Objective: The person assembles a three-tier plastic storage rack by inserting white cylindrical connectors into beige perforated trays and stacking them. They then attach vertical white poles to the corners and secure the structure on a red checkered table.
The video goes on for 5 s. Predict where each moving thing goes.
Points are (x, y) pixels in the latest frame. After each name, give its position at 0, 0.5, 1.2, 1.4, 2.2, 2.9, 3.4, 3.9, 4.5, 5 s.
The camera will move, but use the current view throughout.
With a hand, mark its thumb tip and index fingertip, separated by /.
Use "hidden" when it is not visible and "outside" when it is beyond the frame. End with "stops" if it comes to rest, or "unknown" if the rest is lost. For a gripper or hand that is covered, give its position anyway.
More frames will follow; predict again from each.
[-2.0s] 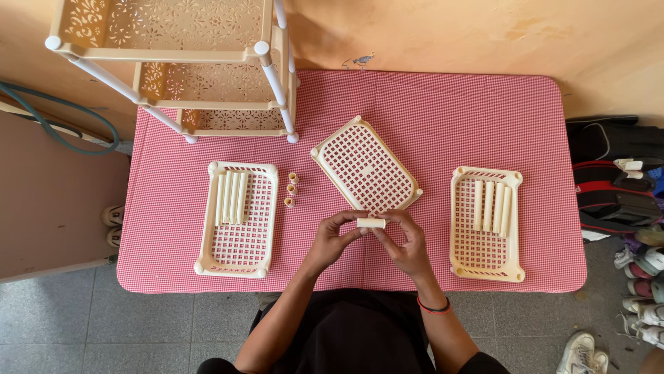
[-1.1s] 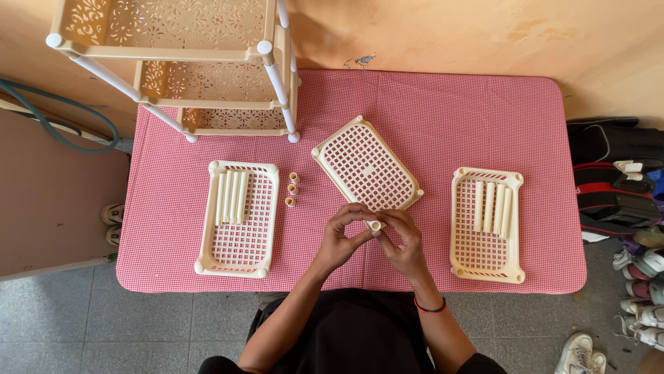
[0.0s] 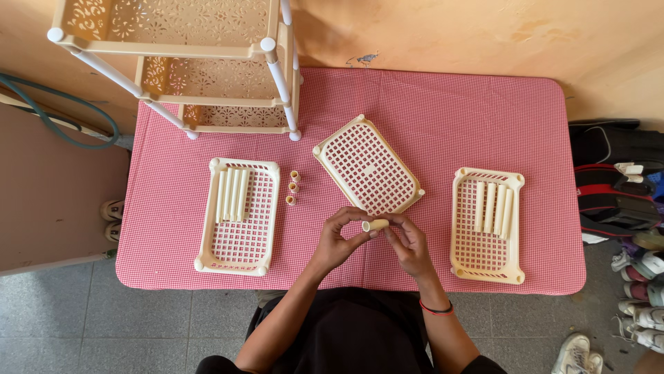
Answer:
cream perforated plastic tray: (369, 168) (369, 168) (369, 168) (369, 168) (369, 168) (365, 169) (363, 168) (370, 168) (374, 173) (372, 185)
short cream tube connector: (375, 224) (364, 228) (289, 219) (281, 218) stops
left hand: (375, 236)/(372, 222) (361, 237)/(358, 227) (298, 245)/(283, 217) (294, 245)/(274, 216) (335, 250)/(323, 224) (348, 198)/(324, 165) (334, 179)/(315, 145) (331, 174)/(315, 144) (335, 189)/(320, 158) (331, 233)/(312, 202)
right hand: (385, 229)/(379, 219) (369, 234)/(366, 222) (293, 224)/(290, 213) (285, 223)/(283, 212) (347, 222)/(347, 212) (378, 229)/(398, 201) (367, 230)/(395, 201) (373, 229)/(403, 200) (387, 226)/(413, 200) (410, 215)/(430, 194)

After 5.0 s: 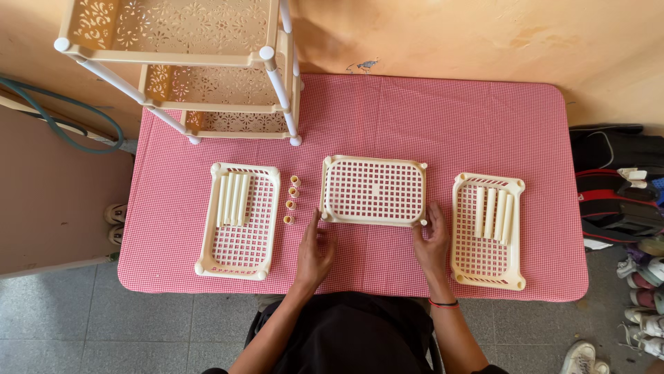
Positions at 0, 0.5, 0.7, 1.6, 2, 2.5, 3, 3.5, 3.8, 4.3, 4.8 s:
cream perforated plastic tray: (375, 190) (372, 199) (372, 200) (375, 204) (374, 205) (376, 204) (370, 205) (370, 205) (375, 202) (385, 195) (384, 195)
left hand: (334, 239)/(315, 208) (331, 242)/(321, 217) (329, 241)/(322, 217) (362, 264)/(362, 255) (345, 241)/(340, 225) (348, 241)/(335, 209) (351, 261)/(335, 222) (347, 260)/(338, 222) (352, 258)/(343, 224) (356, 235)/(349, 208) (356, 232)/(350, 210)
right hand: (413, 221)/(433, 200) (408, 228)/(441, 210) (393, 234)/(427, 214) (407, 203)/(432, 181) (388, 230)/(414, 205) (384, 235)/(406, 210) (401, 216)/(406, 196) (382, 250)/(400, 218) (391, 254)/(411, 224) (410, 237)/(429, 211) (409, 237)/(433, 210)

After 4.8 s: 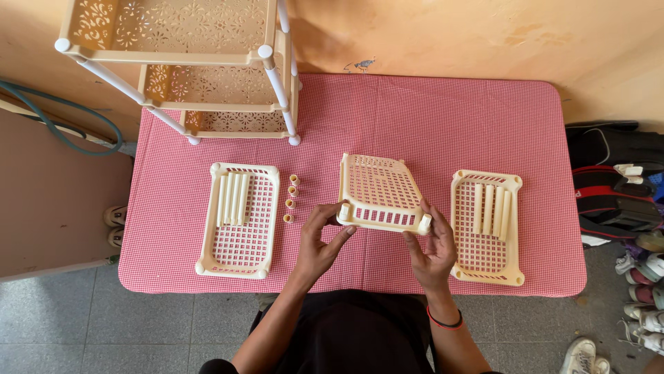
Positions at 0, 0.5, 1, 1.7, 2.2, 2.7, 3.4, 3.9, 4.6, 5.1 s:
cream perforated plastic tray: (382, 192) (375, 196) (373, 198) (382, 210) (385, 210) (389, 208) (386, 207) (385, 213) (382, 215) (388, 208)
left hand: (355, 229)/(348, 208) (370, 238)/(382, 222) (370, 244)/(372, 234) (348, 249)/(340, 241) (340, 240)/(338, 220) (365, 235)/(362, 211) (428, 268)/(422, 220) (397, 263)/(392, 228) (344, 230)/(351, 213) (367, 230)/(367, 216)
right hand: (407, 233)/(430, 207) (388, 241)/(408, 216) (421, 230)/(419, 208) (422, 219)/(448, 197) (438, 216)/(443, 210) (446, 222)/(456, 220) (414, 236)/(428, 235) (423, 246)/(429, 216) (418, 244)/(422, 217) (405, 246)/(417, 216)

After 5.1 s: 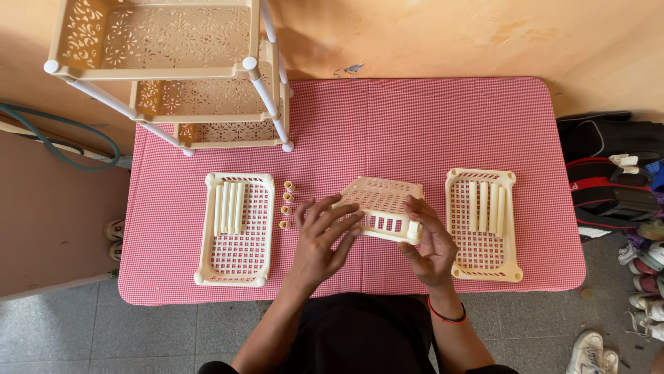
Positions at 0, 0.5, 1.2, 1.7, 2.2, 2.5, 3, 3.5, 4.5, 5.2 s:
cream perforated plastic tray: (382, 207) (380, 206) (370, 211) (374, 215) (372, 221) (379, 219) (384, 202) (371, 203) (374, 222) (369, 224)
left hand: (362, 230)/(362, 215) (390, 257)/(383, 213) (344, 242)/(346, 209) (307, 240)/(324, 217) (291, 236)/(313, 213) (301, 226)/(319, 205) (387, 258)/(382, 217) (397, 254)/(394, 220) (330, 222)/(328, 190) (338, 220)/(335, 198)
right hand: (400, 244)/(411, 214) (393, 250)/(398, 216) (411, 223)/(419, 196) (430, 226)/(445, 201) (427, 230)/(434, 208) (434, 226)/(438, 205) (435, 224)/(440, 206) (398, 234)/(415, 208) (417, 228)/(416, 206) (408, 204)/(406, 187)

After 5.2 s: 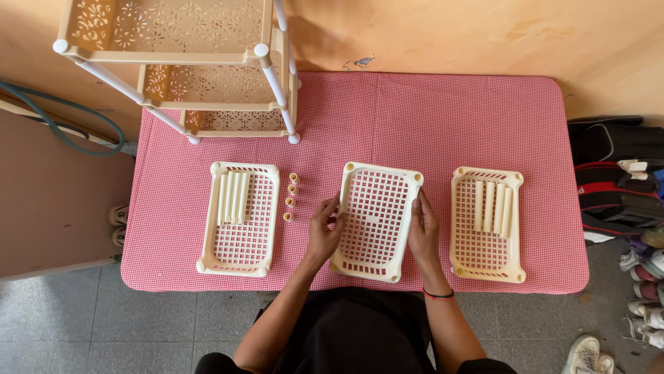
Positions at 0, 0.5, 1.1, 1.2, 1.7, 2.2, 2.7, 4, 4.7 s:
short cream tube connector: (288, 216) (288, 216) (288, 216) (288, 216) (288, 216) (288, 216) (288, 216) (314, 223) (355, 231)
left hand: (343, 217)/(341, 194) (342, 219)/(335, 199) (350, 259)/(329, 226) (351, 274)/(327, 236) (338, 270)/(325, 239) (320, 232)/(321, 228) (333, 224)/(318, 207) (316, 228)/(313, 217) (352, 243)/(351, 232)
right hand: (415, 203)/(413, 185) (389, 210)/(396, 192) (389, 202)/(404, 178) (390, 193)/(401, 170) (404, 192)/(409, 176) (414, 227)/(432, 212) (416, 234)/(426, 225) (346, 244)/(348, 218) (359, 253)/(358, 221)

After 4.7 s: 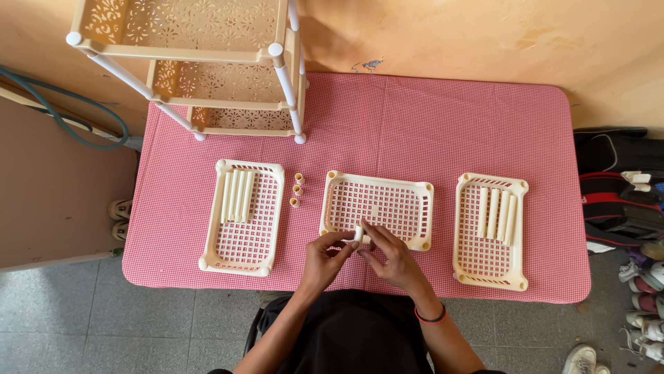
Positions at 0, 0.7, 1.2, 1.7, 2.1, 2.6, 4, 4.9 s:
short cream tube connector: (359, 233) (351, 203) (349, 192) stops
short cream tube connector: (295, 202) (295, 202) (295, 202) (295, 202) (295, 202) (300, 205) (358, 189) (353, 191)
left hand: (355, 245)/(355, 233) (357, 230)/(333, 193) (351, 224)/(341, 189) (315, 230)/(299, 205) (299, 229)/(284, 202) (300, 232)/(292, 202) (360, 224)/(357, 195) (292, 207)/(280, 184)
right hand: (361, 255)/(361, 222) (352, 216)/(356, 191) (351, 206)/(356, 181) (327, 213)/(327, 195) (298, 211)/(295, 197) (305, 212)/(307, 200) (358, 195)/(364, 191) (296, 197)/(296, 182)

